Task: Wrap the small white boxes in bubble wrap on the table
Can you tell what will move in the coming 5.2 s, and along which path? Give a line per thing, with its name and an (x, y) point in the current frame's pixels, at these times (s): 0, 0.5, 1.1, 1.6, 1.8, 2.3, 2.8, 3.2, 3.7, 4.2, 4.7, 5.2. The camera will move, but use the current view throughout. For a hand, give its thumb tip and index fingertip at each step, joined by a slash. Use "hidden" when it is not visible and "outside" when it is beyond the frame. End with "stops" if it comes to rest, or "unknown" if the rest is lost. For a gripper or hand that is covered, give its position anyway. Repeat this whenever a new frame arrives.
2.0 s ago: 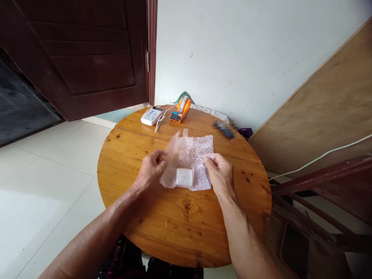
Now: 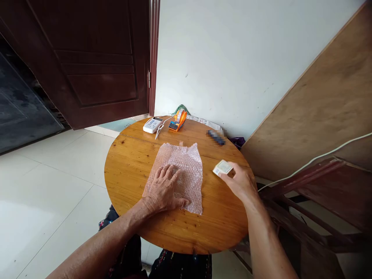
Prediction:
small white box with red logo: (223, 169) (226, 173) (226, 173) (226, 173) (226, 173) (226, 173) (206, 165) (189, 160) (179, 165) (184, 161) (179, 172) (182, 172)
left hand: (190, 204)/(182, 171) (188, 205)/(182, 173) (178, 179)/(175, 160) (178, 181)/(174, 159) (173, 173)/(171, 156) (191, 200)/(190, 176) (192, 200)/(191, 175) (185, 188)/(187, 170) (166, 180)/(169, 162) stops
right hand: (221, 171)/(226, 162) (183, 166)/(177, 159) (190, 161)/(187, 154) (192, 160)/(190, 154) (193, 159)/(191, 154) (196, 160)/(193, 156) (202, 168)/(202, 161) (185, 158)/(185, 155) (182, 174)/(180, 158) (188, 164)/(184, 157) (183, 164)/(182, 169) (182, 177)/(178, 164)

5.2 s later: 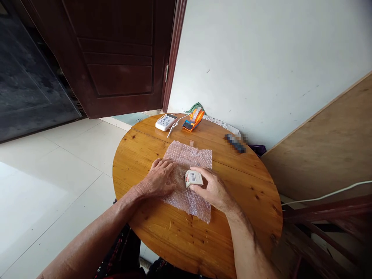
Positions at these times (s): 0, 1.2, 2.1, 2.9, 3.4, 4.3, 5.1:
pink bubble wrap sheet: (186, 179) (186, 179) (188, 179) (190, 165) (193, 172) (187, 166) (194, 167)
small white box with red logo: (194, 179) (188, 172) (187, 173) (190, 170) (190, 178) (187, 177) (194, 179)
left hand: (174, 185)/(180, 164) (174, 185)/(180, 165) (172, 193)/(172, 197) (187, 169)/(186, 159) (187, 171)/(186, 175) (168, 167)/(172, 163) (184, 173)/(185, 173)
right hand: (192, 184)/(189, 169) (189, 178)/(189, 166) (188, 179)/(188, 164) (196, 169)/(199, 174) (202, 171)/(203, 174) (187, 180)/(182, 173) (187, 180)/(184, 171)

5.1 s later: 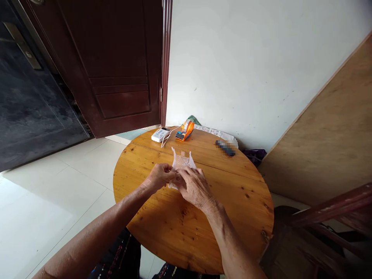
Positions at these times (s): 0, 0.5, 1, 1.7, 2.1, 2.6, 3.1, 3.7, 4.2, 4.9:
pink bubble wrap sheet: (182, 170) (188, 176) (188, 176) (180, 172) (179, 170) (181, 172) (182, 172) (182, 169) (182, 171) (177, 187)
small white box with red logo: (181, 180) (188, 184) (189, 187) (181, 181) (179, 179) (180, 179) (181, 181) (181, 178) (179, 179) (178, 187)
left hand: (174, 176)/(175, 176) (177, 180)/(178, 182) (181, 180)/(184, 181) (182, 181)/(184, 181) (177, 178)/(180, 170) (179, 182)/(181, 174) (179, 182)/(185, 177) (178, 181)/(187, 175) (178, 181)/(178, 172) (170, 188)/(178, 177)
right hand: (177, 182)/(174, 174) (195, 174)/(193, 170) (192, 182)/(199, 170) (184, 172)/(187, 168) (179, 184)/(179, 168) (192, 174)/(191, 165) (194, 170)/(194, 165) (182, 164)/(184, 165) (183, 169)/(185, 169) (182, 193)/(179, 183)

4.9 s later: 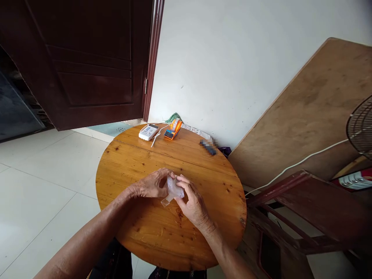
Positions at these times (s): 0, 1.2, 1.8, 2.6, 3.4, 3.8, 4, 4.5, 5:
pink bubble wrap sheet: (174, 189) (174, 178) stops
small white box with red logo: (175, 189) (174, 181) (173, 180) (173, 179) (173, 176) stops
left hand: (167, 192)/(174, 179) (176, 175)/(174, 166) (175, 175)/(174, 165) (171, 170)/(170, 164) (169, 180)/(171, 171) (169, 179)/(171, 171) (171, 178)/(171, 171) (171, 179)/(175, 174) (172, 180)/(175, 175)
right hand: (178, 194)/(175, 186) (176, 173)/(175, 175) (176, 162)/(174, 165) (176, 166)/(171, 168) (177, 168)/(173, 171) (176, 171)/(172, 174) (176, 174)/(172, 173) (178, 174)/(174, 177) (180, 175)/(176, 179)

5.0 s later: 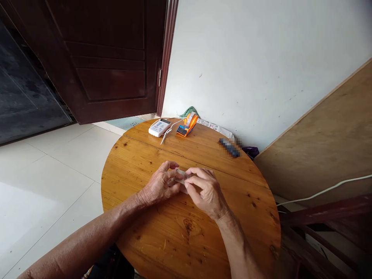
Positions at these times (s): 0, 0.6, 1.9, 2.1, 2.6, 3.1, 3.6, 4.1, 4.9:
pink bubble wrap sheet: (182, 180) (182, 181) (179, 181) (179, 180) (181, 181) (190, 186) (184, 190) (191, 184) (191, 177)
small white box with red logo: (182, 179) (182, 180) (180, 179) (180, 179) (181, 179) (179, 189) (176, 201) (188, 193) (187, 188)
left hand: (181, 185)/(184, 179) (179, 184)/(183, 180) (168, 169)/(169, 166) (171, 173)/(173, 166) (176, 180)/(178, 165) unknown
right hand: (190, 180)/(185, 185) (191, 178)/(184, 181) (192, 178)/(187, 174) (190, 179)/(184, 174) (190, 170)/(186, 172) (209, 161)/(205, 160) (204, 167)/(204, 159) (207, 163)/(213, 156) (209, 175)/(210, 165)

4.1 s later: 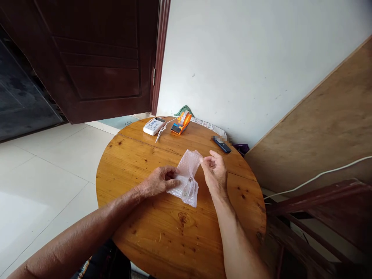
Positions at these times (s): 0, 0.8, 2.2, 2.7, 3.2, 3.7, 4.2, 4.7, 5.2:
pink bubble wrap sheet: (186, 179) (186, 173) (180, 194) (179, 194) (175, 193) stops
small white box with red logo: (183, 188) (182, 183) (181, 182) (206, 180) (233, 189) (233, 189) (220, 184) (207, 179) (180, 183)
left hand: (184, 183)/(182, 178) (160, 167)/(162, 164) (172, 197)/(171, 198) (186, 216)/(184, 175) (188, 221)/(186, 179) (187, 221)/(184, 179) (184, 226)/(184, 196) (186, 228)/(185, 196) (167, 213)/(170, 184)
right hand: (200, 159)/(206, 152) (203, 170)/(204, 161) (194, 194)/(191, 177) (205, 184)/(206, 173) (206, 186)/(201, 175) (194, 174)/(192, 166) (209, 178)/(209, 166) (206, 188)/(207, 172) (180, 190)/(179, 174)

